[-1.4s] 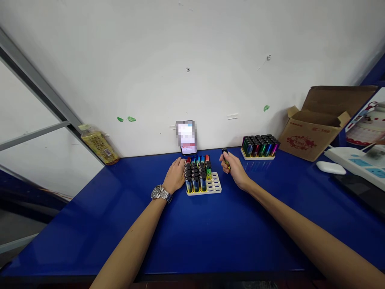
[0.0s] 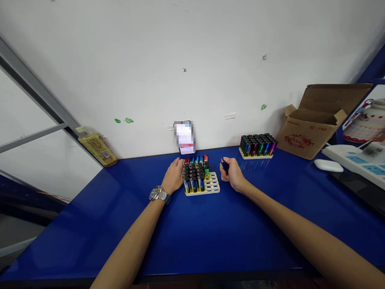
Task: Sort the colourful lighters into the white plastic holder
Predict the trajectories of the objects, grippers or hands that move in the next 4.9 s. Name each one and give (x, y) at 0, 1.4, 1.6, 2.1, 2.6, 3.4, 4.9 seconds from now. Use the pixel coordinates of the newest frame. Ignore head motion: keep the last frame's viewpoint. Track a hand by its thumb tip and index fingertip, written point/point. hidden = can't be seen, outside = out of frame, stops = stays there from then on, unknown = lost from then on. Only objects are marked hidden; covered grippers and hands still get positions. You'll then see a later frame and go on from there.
dark blue and yellow lighter: (225, 166) (208, 172) (207, 172) (207, 176) (207, 176) (207, 176) hidden
red and yellow lighter: (187, 161) (187, 161) (187, 161) (187, 161) (182, 153) (175, 149) (204, 182)
left hand: (186, 170)/(188, 163) (176, 162)/(177, 162) (179, 163)/(179, 162) (187, 166)/(188, 164) (188, 153)/(184, 155) (181, 145)/(179, 159) (209, 178)/(202, 189)
right hand: (223, 158)/(226, 169) (208, 172)/(218, 178) (208, 173)/(219, 181) (220, 161)/(215, 163) (219, 165)/(213, 163) (216, 165)/(212, 164) (210, 180)/(206, 164)

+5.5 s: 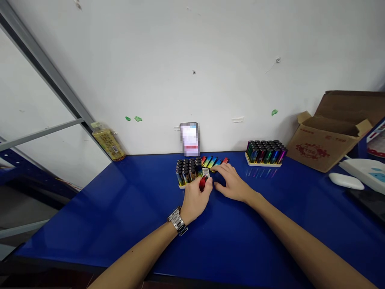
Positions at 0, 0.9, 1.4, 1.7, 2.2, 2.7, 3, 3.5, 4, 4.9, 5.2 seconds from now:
red and yellow lighter: (203, 183) (200, 172) (199, 172) (198, 173) (198, 173) (198, 173) (198, 173) (198, 173) (198, 173) (198, 173) hidden
red-orange and yellow lighter: (224, 161) (224, 161) (224, 161) (226, 164) (229, 167) (211, 175) (205, 179) (203, 182) (202, 183) (203, 184) (204, 180)
left hand: (211, 178)/(203, 191) (225, 208)/(218, 214) (225, 206)/(219, 212) (225, 205)/(218, 211) (222, 196)/(215, 204) (211, 180)/(212, 178) (209, 179)/(207, 184) (210, 176)/(207, 192) (208, 180)/(205, 195) (211, 181)/(206, 196) (205, 176)/(209, 187)
right hand: (216, 182)/(209, 172) (209, 170)/(205, 171) (202, 171)/(201, 167) (211, 166)/(211, 161) (229, 170)/(228, 162) (212, 178)/(213, 177) (210, 189)/(209, 183) (220, 167)/(223, 179) (218, 169)/(222, 181) (217, 170)/(223, 181) (215, 174)/(220, 184)

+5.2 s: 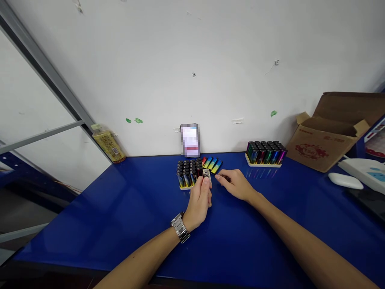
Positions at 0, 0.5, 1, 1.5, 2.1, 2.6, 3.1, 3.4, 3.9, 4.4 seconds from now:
red-orange and yellow lighter: (205, 181) (208, 180) (213, 174) (204, 176) (202, 178) stops
blue and yellow gradient lighter: (217, 166) (217, 166) (217, 166) (217, 166) (217, 166) (216, 167) (223, 171) (229, 168) (210, 183) (203, 185)
left hand: (206, 177)/(211, 188) (215, 180)/(217, 182) (212, 185)/(207, 191) (223, 200)/(213, 212) (221, 203)/(212, 213) (224, 197)/(212, 209) (224, 196)/(212, 209) (221, 189)/(212, 204) (213, 182)/(214, 181) (214, 180)/(211, 190)
right hand: (216, 175)/(221, 185) (212, 175)/(210, 177) (216, 166)/(213, 166) (207, 174)/(203, 173) (203, 175)/(206, 182) (218, 168)/(219, 166) (222, 169)/(223, 170) (227, 169)/(227, 162) (211, 187)/(204, 180) (221, 169)/(219, 172)

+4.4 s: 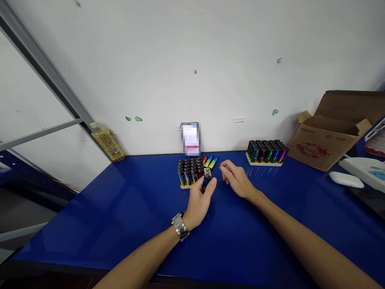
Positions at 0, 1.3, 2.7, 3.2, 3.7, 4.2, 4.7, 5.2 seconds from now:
blue and yellow gradient lighter: (205, 184) (206, 185) (210, 164) (207, 162) stops
blue and yellow gradient lighter: (213, 163) (213, 163) hidden hidden (214, 160) (224, 161) (212, 177) (212, 181)
left hand: (215, 179)/(212, 188) (211, 184)/(206, 197) (217, 190)/(218, 189) (217, 192)/(219, 193) (218, 192)/(220, 194) (217, 189)/(219, 192) (214, 179)/(212, 187) (215, 179)/(213, 187)
right hand: (222, 167)/(220, 171) (217, 171)/(216, 177) (214, 163)/(212, 161) (210, 160)/(209, 164) (214, 162)/(213, 163) (224, 164)/(226, 153) (210, 187)/(214, 183) (221, 167)/(224, 178)

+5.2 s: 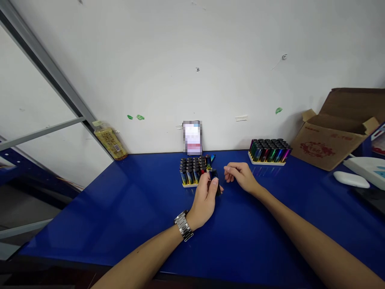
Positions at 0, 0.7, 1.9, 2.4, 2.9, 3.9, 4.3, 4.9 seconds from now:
blue and yellow gradient lighter: (215, 180) (214, 184) (213, 185) (213, 185) (213, 177) (211, 166) stops
left hand: (217, 178)/(216, 186) (217, 184)/(215, 199) (215, 185)/(214, 196) (215, 185)/(215, 196) (218, 175)/(217, 185) (221, 195)/(226, 192) stops
right hand: (224, 166)/(227, 177) (220, 170)/(223, 177) (220, 170)/(222, 176) (220, 172)/(222, 176) (218, 178)/(217, 179) (214, 163)/(212, 164) (215, 155)/(215, 165) (217, 161)/(219, 163)

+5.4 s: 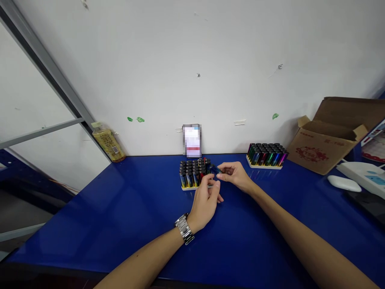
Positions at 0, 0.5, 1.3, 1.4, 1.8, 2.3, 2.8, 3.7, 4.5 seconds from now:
blue and yellow gradient lighter: (217, 169) (215, 184) (214, 184) (214, 187) (213, 187) (212, 188) (213, 188) (213, 181) (212, 170)
left hand: (219, 181)/(218, 179) (212, 179)/(212, 187) (217, 180)/(219, 197) (221, 182)/(217, 199) (220, 183)/(217, 198) (219, 184)/(216, 198) (219, 184)/(216, 197) (221, 183)/(219, 189) (232, 195)/(227, 209)
right hand: (216, 175)/(216, 172) (216, 189)/(210, 180) (217, 169)/(217, 176) (217, 170)/(217, 176) (217, 170)/(217, 177) (217, 170)/(218, 177) (217, 171)/(218, 177) (214, 180)/(215, 179) (214, 168)/(211, 168)

